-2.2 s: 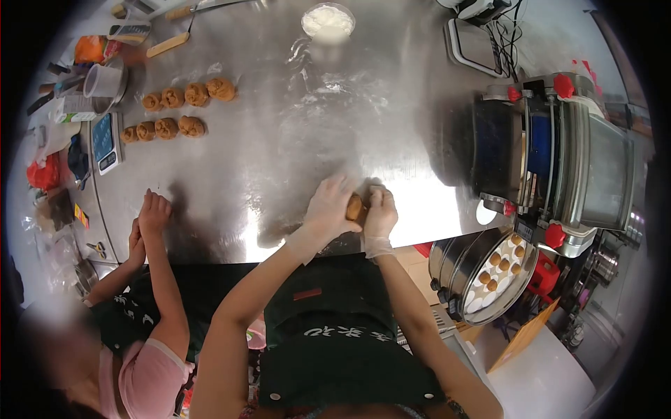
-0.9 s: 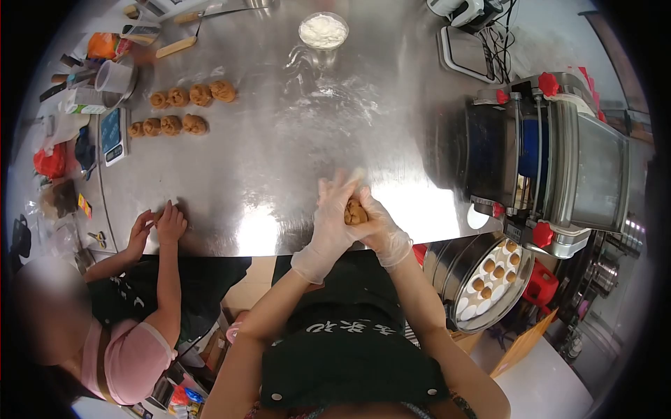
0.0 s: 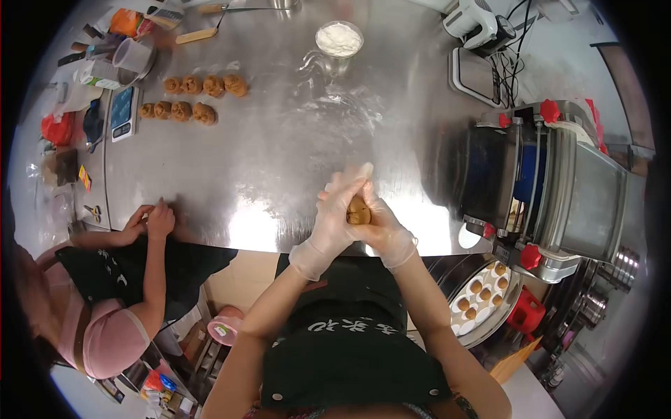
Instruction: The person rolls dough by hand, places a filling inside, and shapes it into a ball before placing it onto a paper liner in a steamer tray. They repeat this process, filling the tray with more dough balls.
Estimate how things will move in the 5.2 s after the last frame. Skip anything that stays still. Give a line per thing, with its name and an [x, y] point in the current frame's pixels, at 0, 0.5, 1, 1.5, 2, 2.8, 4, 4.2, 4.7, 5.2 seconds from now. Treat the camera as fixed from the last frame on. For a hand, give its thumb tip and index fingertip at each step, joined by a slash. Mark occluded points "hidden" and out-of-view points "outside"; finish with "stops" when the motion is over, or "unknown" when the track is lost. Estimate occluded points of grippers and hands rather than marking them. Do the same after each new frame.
brown dough ball: [359, 212] [359, 198] [364, 220] [333, 254] [331, 258] hidden [355, 217] stops
left hand: [372, 217]/[368, 179] [377, 195]/[366, 165] [364, 199]/[360, 176] [332, 237]/[333, 218] [341, 260]/[341, 228] [318, 236]/[312, 202] [358, 220]/[351, 181] [358, 228]/[355, 192] [361, 208]/[359, 179] [360, 227]/[352, 191]
right hand: [373, 183]/[338, 181] [368, 170]/[340, 171] [381, 192]/[347, 179] [348, 227]/[330, 210] [344, 238]/[327, 227] [341, 214]/[367, 197] [364, 225]/[374, 197] [368, 215]/[377, 187] [359, 219]/[368, 195] [366, 210]/[372, 183]

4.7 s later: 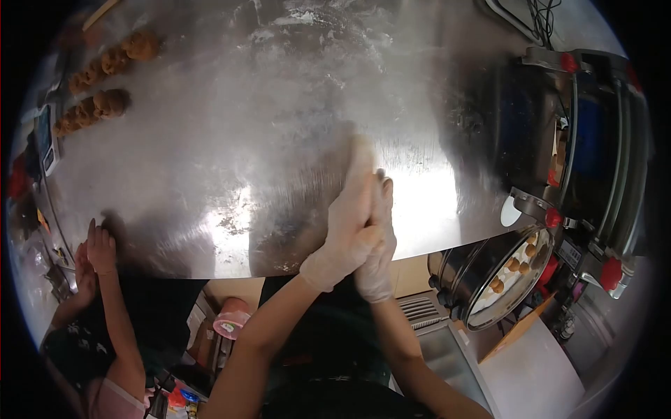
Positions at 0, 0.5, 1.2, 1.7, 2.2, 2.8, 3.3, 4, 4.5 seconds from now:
brown dough ball: [375, 230] [371, 226] [364, 233] [358, 236] [357, 229] [350, 223] [353, 230] [359, 242] [521, 312]
left hand: [383, 214]/[367, 153] [380, 244]/[358, 176] [372, 253]/[347, 182] [362, 219]/[331, 154] [372, 223]/[342, 157] [372, 218]/[334, 139] [366, 233]/[349, 172] [296, 210]/[296, 178] [306, 202]/[318, 169]
right hand: [379, 233]/[385, 178] [392, 220]/[392, 158] [383, 222]/[382, 161] [388, 243]/[388, 170] [376, 224]/[373, 162] [379, 240]/[377, 174] [403, 215]/[391, 167] [338, 224]/[353, 198] [494, 299]/[514, 292]

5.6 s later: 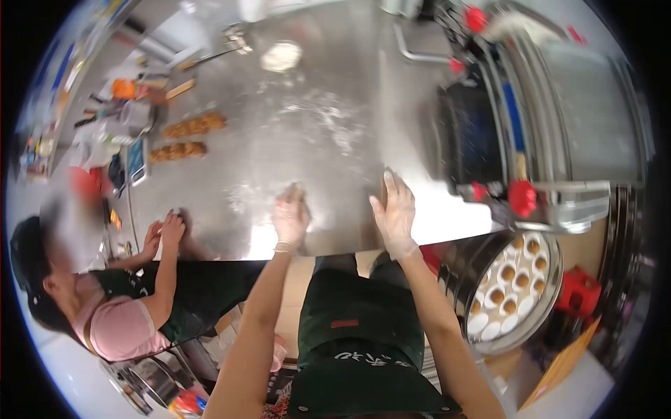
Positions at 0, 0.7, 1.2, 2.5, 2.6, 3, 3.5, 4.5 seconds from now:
brown dough ball: [214, 122] [219, 121] [251, 141] [297, 201] [296, 198] [297, 197] [316, 202] [294, 201]
left hand: [301, 202]/[303, 185] [226, 123]/[203, 108] [248, 141]/[238, 128] [284, 199]/[281, 193] [290, 199]/[286, 190] [294, 208]/[293, 194] [302, 199]/[306, 189] [302, 212]/[289, 200]
right hand: [375, 197]/[390, 172] [341, 157]/[341, 135] [343, 157]/[342, 135] [285, 170]/[292, 169] [282, 168]/[287, 166] [287, 171]/[288, 168] [317, 171]/[317, 173] [276, 175]/[281, 174]

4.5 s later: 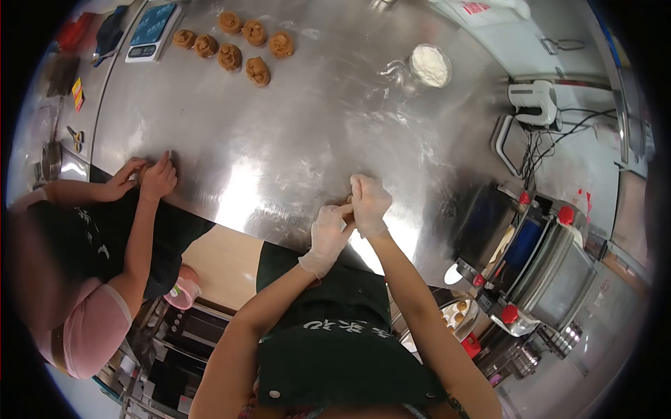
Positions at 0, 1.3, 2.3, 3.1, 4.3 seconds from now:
left hand: [354, 225]/[350, 209] [354, 214]/[351, 205] [358, 228]/[366, 219] [352, 218]/[369, 203] [357, 216]/[359, 199]
right hand: [353, 179]/[356, 179] [375, 177]/[375, 187] [375, 196]/[384, 190] [377, 198]/[384, 192] [371, 178]/[367, 179]

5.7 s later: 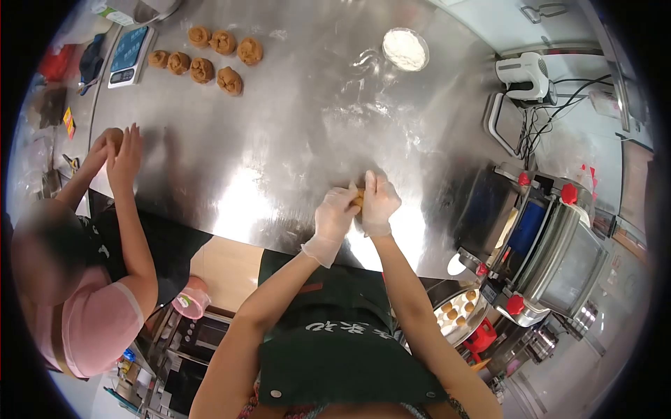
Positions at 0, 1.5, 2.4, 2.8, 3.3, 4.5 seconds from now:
brown dough ball: [359, 199] [363, 222] [346, 219] [336, 214] [344, 209] [370, 214]
left hand: [355, 206]/[358, 190] [353, 222]/[369, 215] [345, 238]/[350, 220] [342, 224]/[334, 205] [346, 218]/[345, 206] [366, 223]/[375, 201]
right hand: [368, 174]/[370, 182] [387, 212]/[377, 208] [367, 218]/[358, 216] [330, 176]/[341, 184] [341, 173]/[349, 185] [388, 196]/[386, 200]

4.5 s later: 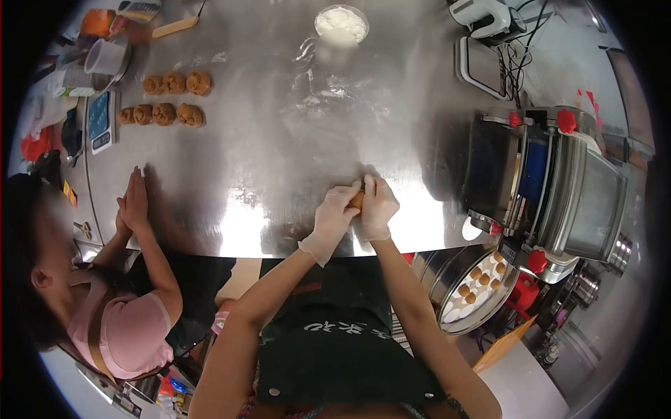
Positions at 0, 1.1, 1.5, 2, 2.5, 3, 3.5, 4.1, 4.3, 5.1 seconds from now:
brown dough ball: [358, 200] [352, 195] [351, 202] [360, 209] [372, 217] [387, 227] [396, 223] [403, 232] [405, 228] [401, 214]
left hand: [356, 210]/[358, 185] [345, 201]/[355, 174] [348, 212]/[358, 188] [366, 230]/[378, 190] [387, 223]/[375, 195] [402, 246]/[393, 190] [406, 235]/[406, 194] [424, 235]/[418, 188] [412, 219]/[403, 185] [422, 221]/[414, 177]
right hand: [370, 177]/[370, 181] [367, 169]/[369, 174] [370, 184]/[371, 188] [390, 217]/[390, 212] [386, 210]/[366, 192] [410, 209]/[373, 188] [417, 200]/[381, 185] [419, 199]/[376, 192] [435, 214]/[399, 187] [419, 185]/[372, 177]

